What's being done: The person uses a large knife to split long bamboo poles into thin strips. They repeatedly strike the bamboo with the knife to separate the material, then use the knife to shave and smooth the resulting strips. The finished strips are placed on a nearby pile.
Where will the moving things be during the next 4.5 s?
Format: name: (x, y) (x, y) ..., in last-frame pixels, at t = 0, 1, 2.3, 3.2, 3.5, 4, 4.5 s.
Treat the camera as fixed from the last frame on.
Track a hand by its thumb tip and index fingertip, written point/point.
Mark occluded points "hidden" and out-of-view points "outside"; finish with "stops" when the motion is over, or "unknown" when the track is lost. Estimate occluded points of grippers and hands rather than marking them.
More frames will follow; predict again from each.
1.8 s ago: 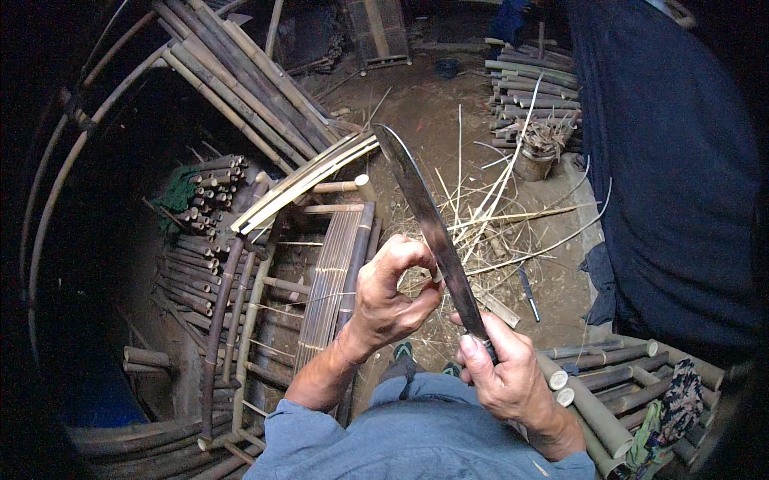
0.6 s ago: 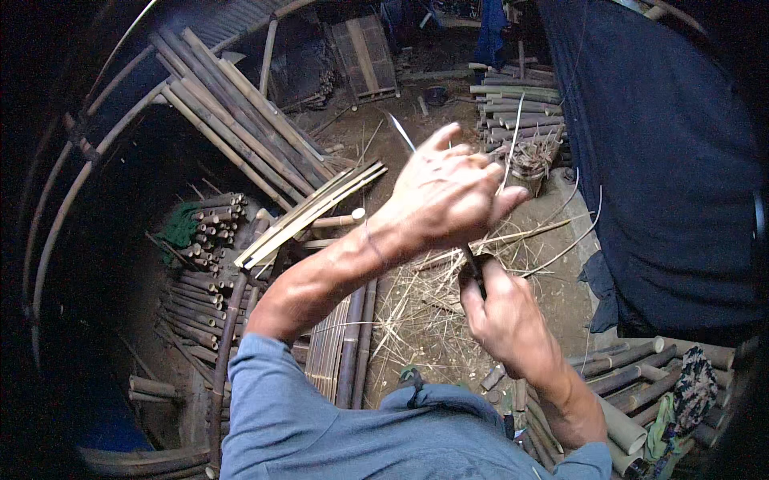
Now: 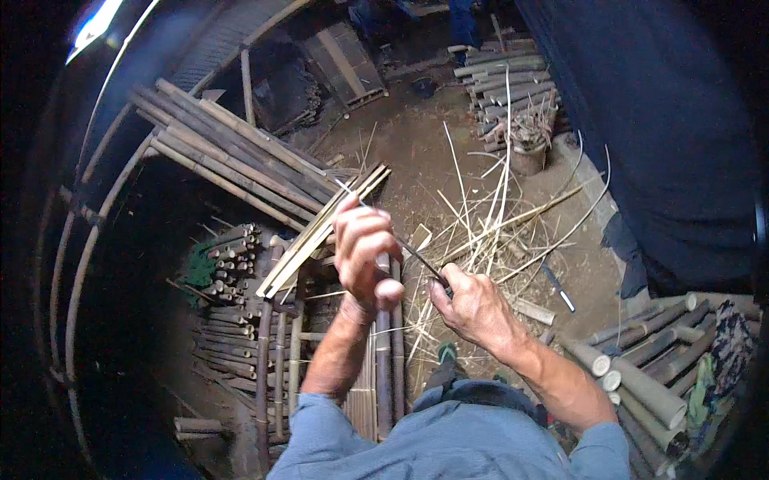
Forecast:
large knife with wooden handle: (415, 253) (383, 225) (371, 211) (411, 104) (440, 101) (447, 102) (471, 172)
long thin bamboo strip: (392, 262) (365, 200) (327, 165) (396, 109) (414, 96) (419, 79) (415, 89)
left hand: (385, 280)/(385, 237) (316, 230)/(329, 216) (257, 191)/(277, 186) unknown
right hand: (438, 289)/(450, 287) (393, 244)/(403, 251) (382, 233)/(386, 234) (406, 109)/(422, 124) (439, 106)/(457, 117) (450, 105)/(464, 114) (473, 175)/(484, 183)

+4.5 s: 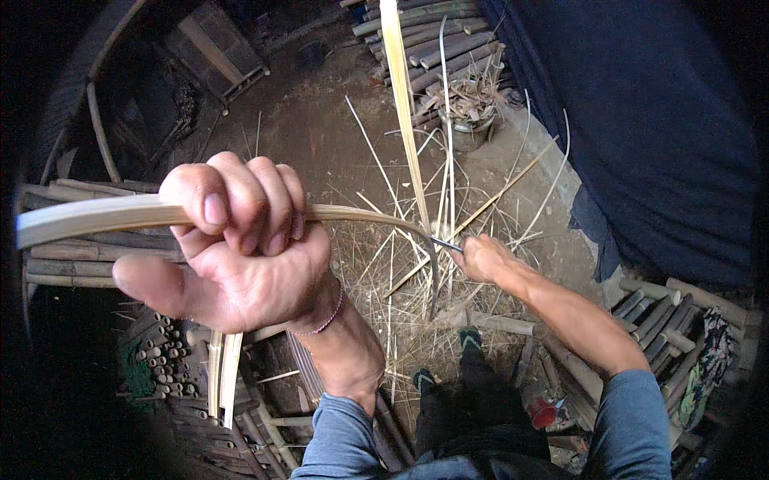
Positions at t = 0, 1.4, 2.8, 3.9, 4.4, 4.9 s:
large knife with wooden handle: (447, 245) (434, 218) (424, 267) (449, 318) (456, 325) (473, 323)
long thin bamboo strip: (354, 215) (417, 219) (409, 239) hidden (358, 374) (270, 476)
left hand: (114, 297)/(208, 223) (388, 180)/(408, 185) (369, 228)/(386, 221) unknown
right hand: (454, 255)/(470, 260) (438, 221)/(451, 222) (428, 275)/(437, 281) (453, 332)/(461, 335) (455, 331)/(464, 336) (472, 334)/(477, 331)

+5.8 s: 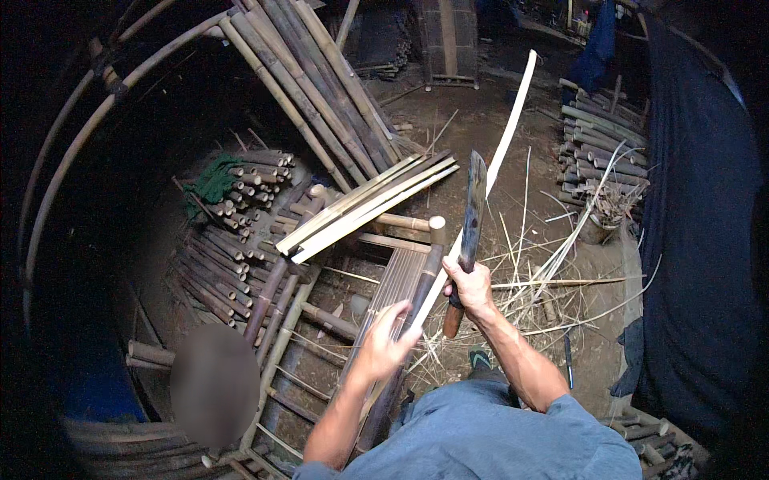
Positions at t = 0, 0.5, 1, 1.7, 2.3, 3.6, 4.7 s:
large knife with wooden handle: (467, 245) (441, 263) (473, 215) (547, 137) (547, 139) (519, 149) (461, 172)
long thin bamboo strip: (447, 270) (433, 230) (455, 250) (484, 258) (456, 245) (485, 245) (456, 248)
left hand: (418, 332)/(415, 311) (427, 290)/(433, 290) (424, 355)/(423, 343) (387, 418)/(388, 418) (390, 390)/(392, 381) (427, 381)/(430, 369) (447, 289)/(457, 288)
right hand: (443, 262)/(445, 274) (452, 278)/(472, 259) (482, 220)/(501, 211) (557, 151)/(573, 155) (557, 163)/(561, 175) (526, 173)/(541, 181) (469, 213)/(480, 220)

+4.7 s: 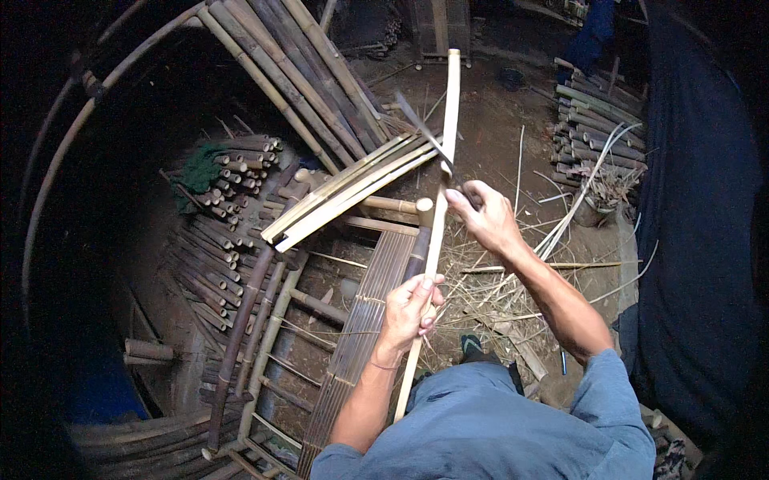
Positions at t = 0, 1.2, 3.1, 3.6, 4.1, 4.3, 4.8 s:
large knife with wooden handle: (442, 156) (468, 193) (584, 128) (442, 275) (472, 185) (461, 179) (444, 210)
long thin bamboo strip: (436, 238) (435, 261) (428, 288) (313, 223) (427, 243) (439, 216) (434, 220)
left hand: (426, 283)/(438, 280) (398, 386)/(405, 382) (379, 398)/(389, 404) (323, 203)/(323, 190) (431, 345)/(422, 315) (427, 278)/(428, 266) (421, 297)/(423, 293)
right hand: (450, 200)/(464, 207) (484, 200)/(504, 190) (578, 138)/(574, 166) (433, 280)/(429, 289) (450, 191)/(451, 203) (443, 193)/(446, 205) (455, 225)/(477, 216)

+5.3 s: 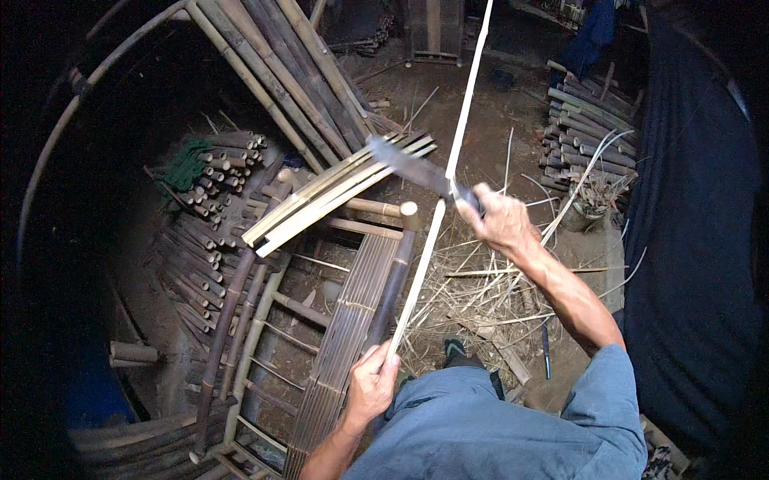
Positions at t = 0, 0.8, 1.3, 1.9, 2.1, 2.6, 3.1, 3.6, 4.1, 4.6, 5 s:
large knife with wooden handle: (447, 187) (432, 231) (454, 216) (523, 134) (546, 113) (438, 215) (444, 227) (487, 164) (494, 161) (511, 178) (585, 142)
long thin bamboo strip: (436, 222) (432, 210) (447, 229) (483, 217) (489, 225) (433, 196) (448, 227) (456, 248) (426, 266) (462, 273) (456, 278)
left hand: (397, 353)/(396, 339) (405, 369)/(400, 336) (438, 386)/(413, 332) (403, 431)/(391, 394) (378, 430)/(378, 421) (415, 272)/(428, 267) (415, 324)/(425, 315) (408, 370)/(417, 361) (385, 385)/(392, 377) (406, 386)/(407, 372) (373, 417)/(374, 407)
right hand: (457, 211)/(478, 203) (449, 255)/(471, 239) (460, 245)/(482, 238) (531, 158)/(543, 167) (551, 138)/(548, 156) (427, 230)/(438, 226) (458, 242)/(482, 223) (500, 185)/(521, 179) (515, 194)/(530, 190) (519, 199)/(539, 200) (576, 149)/(575, 163)

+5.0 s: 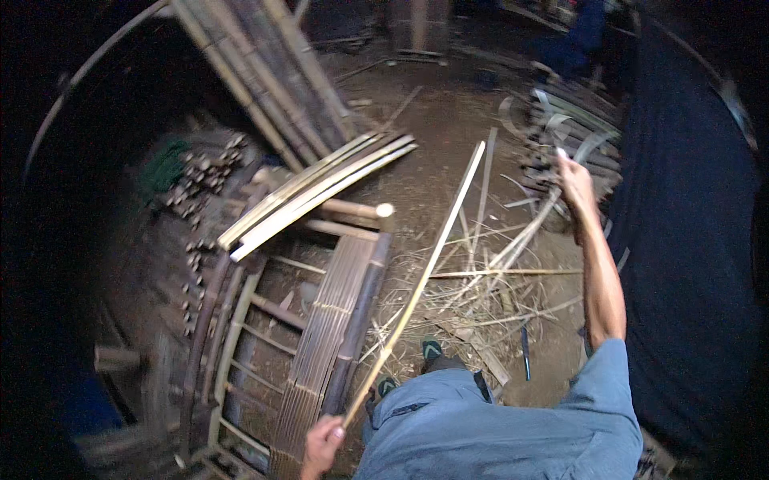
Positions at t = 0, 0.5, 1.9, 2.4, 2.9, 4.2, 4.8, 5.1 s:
large knife with wooden handle: (556, 146) (443, 281) (299, 257) (303, 283) (332, 267) (339, 262) (337, 282) (439, 345)
long thin bamboo strip: (421, 288) (212, 369) (320, 377) (289, 319) (297, 312) (298, 331) (307, 336) (284, 300)
left hand: (343, 428)/(343, 417) (143, 430)/(150, 413) (286, 436)/(282, 435) (279, 371)/(282, 373) (283, 359)/(285, 368) (304, 363)/(288, 354) (312, 368)/(299, 364) (233, 289)/(250, 288)
right hand: (546, 153)/(546, 168) (432, 268)/(439, 279) (292, 276)/(300, 272) (294, 285)/(307, 273) (341, 280)/(333, 265) (346, 267)/(339, 256) (352, 295)/(344, 281) (438, 357)/(449, 340)

